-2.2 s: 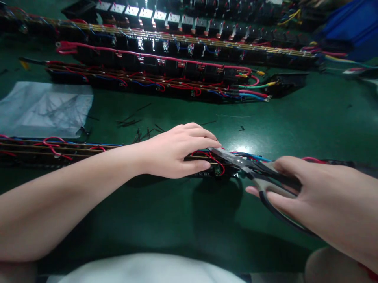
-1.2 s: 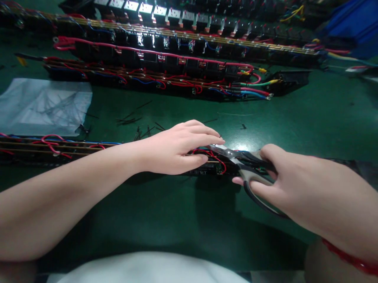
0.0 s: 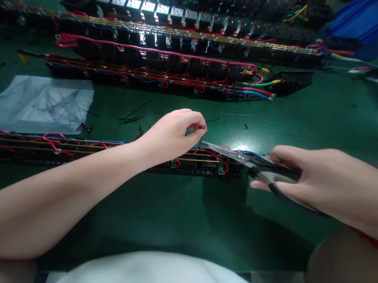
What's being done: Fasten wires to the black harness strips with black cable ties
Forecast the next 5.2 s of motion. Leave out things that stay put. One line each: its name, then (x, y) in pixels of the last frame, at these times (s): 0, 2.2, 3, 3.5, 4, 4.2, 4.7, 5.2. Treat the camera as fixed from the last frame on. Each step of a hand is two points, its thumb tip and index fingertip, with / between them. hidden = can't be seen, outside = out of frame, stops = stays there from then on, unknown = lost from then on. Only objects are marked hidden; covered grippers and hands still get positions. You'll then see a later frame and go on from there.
scissors: (251, 163) (256, 130) (245, 124) (244, 123) (251, 123) stops
black harness strip with wires: (177, 160) (177, 160) (177, 160) (177, 160) (177, 159) (176, 160) (172, 173) (172, 173)
left hand: (202, 130)/(204, 132) (196, 123)/(191, 128) (198, 140)/(194, 148) (148, 117)/(146, 118) (138, 134)/(130, 134) (139, 126)/(136, 124) (149, 130)/(147, 114) (143, 144)/(146, 117)
right hand: (250, 177)/(271, 175) (250, 140)/(273, 143) (255, 134)/(251, 129) (248, 134)/(246, 132) (229, 153)/(236, 156) (229, 153)/(236, 156) (222, 169)/(243, 174) (222, 157)/(238, 168)

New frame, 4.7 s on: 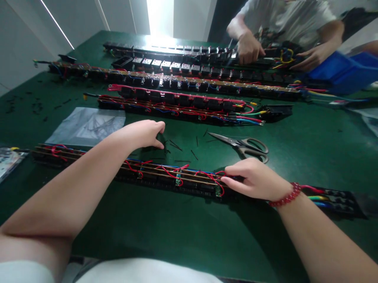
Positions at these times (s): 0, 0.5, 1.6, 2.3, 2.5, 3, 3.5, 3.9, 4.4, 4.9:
scissors: (239, 145) (239, 145) (240, 140) (162, 122) (162, 124) stops
black harness strip with wires: (182, 179) (181, 180) (151, 177) stops
bunch of black cable tie offcuts: (173, 147) (173, 147) (173, 147) hidden hidden hidden (193, 137) hidden hidden hidden
left hand: (163, 147)/(162, 134) (158, 157)/(161, 137) (164, 144)/(175, 139) (164, 144)/(171, 146) (150, 121)/(161, 124) (148, 120)/(155, 120) (150, 125)/(156, 124) (117, 118)/(116, 112) (61, 125)/(58, 122) (60, 125)/(58, 119)
right hand: (221, 178)/(238, 184) (220, 170)/(235, 180) (243, 144)/(242, 138) (161, 122)/(163, 115) (160, 125)/(160, 119) (169, 168)/(152, 161) (193, 162)/(180, 145) (201, 145)/(192, 132) (203, 141)/(197, 128) (226, 137)/(223, 126)

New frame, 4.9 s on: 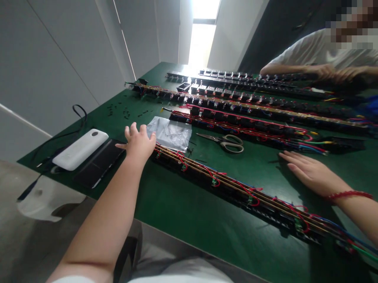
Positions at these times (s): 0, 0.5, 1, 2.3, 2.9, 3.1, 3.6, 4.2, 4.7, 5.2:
black harness strip with wires: (229, 189) (228, 187) (228, 187) (226, 194) (225, 191) (226, 191) (227, 180) (229, 183) stops
left hand: (154, 131)/(148, 127) (155, 134)/(150, 131) (154, 134)/(152, 132) (171, 147)/(167, 149) (172, 164)/(167, 155) (172, 163)/(167, 155) (176, 150)/(169, 151) (142, 146)/(137, 142) (115, 158)/(102, 151) (114, 158)/(100, 152)
right hand: (288, 164)/(279, 153) (267, 165)/(261, 150) (296, 168)/(290, 153) (341, 183)/(344, 175) (293, 219)/(277, 187) (277, 231)/(267, 194) (268, 197)/(259, 180) (277, 199)/(266, 183) stops

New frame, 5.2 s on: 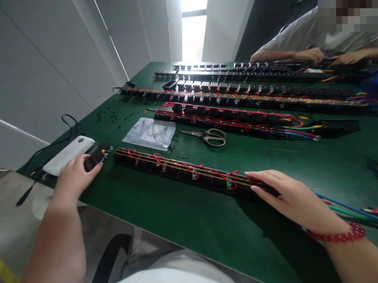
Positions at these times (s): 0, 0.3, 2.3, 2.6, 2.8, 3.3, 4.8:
left hand: (101, 161)/(89, 157) (95, 165)/(82, 161) unknown

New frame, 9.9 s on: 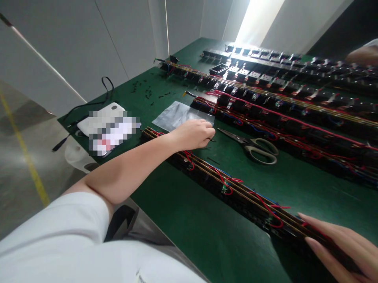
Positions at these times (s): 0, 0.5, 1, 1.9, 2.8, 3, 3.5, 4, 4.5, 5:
black cable tie: (211, 140) (212, 134) (227, 147) (244, 164) (247, 174) (250, 172) (278, 193) (317, 211) (304, 212) (306, 211)
left hand: (205, 137)/(207, 138) (219, 137)/(220, 136) (234, 154)/(244, 133) (243, 178)/(256, 138) (242, 177)/(237, 174) (241, 176)/(237, 173) (264, 186)/(262, 187) (299, 205)/(296, 208) (290, 204)/(287, 208) (288, 207)/(280, 210)

